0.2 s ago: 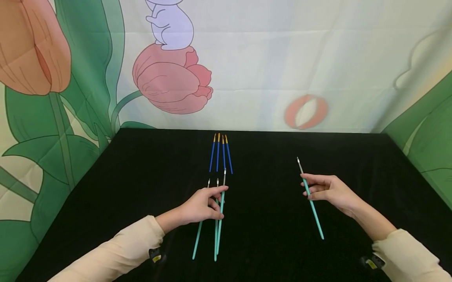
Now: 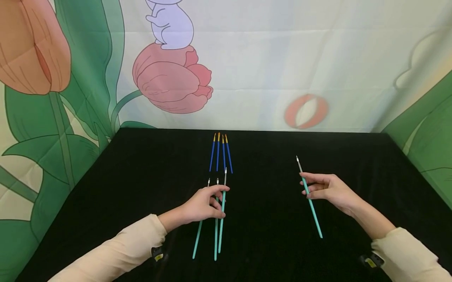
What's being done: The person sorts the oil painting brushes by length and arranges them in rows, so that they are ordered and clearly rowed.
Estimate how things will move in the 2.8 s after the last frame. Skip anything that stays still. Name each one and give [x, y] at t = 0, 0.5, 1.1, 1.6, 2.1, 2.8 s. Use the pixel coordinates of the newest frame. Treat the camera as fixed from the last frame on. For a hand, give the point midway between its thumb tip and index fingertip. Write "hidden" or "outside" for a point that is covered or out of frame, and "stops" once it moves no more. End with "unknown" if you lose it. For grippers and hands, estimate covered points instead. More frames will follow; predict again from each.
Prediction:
long teal paintbrush: [223, 210] [228, 216] stops
long teal paintbrush: [309, 197] [306, 197] [284, 204] [267, 211] [256, 214] [246, 218]
right hand: [298, 179] [294, 180] [275, 186] [259, 193] [250, 197] [241, 202]

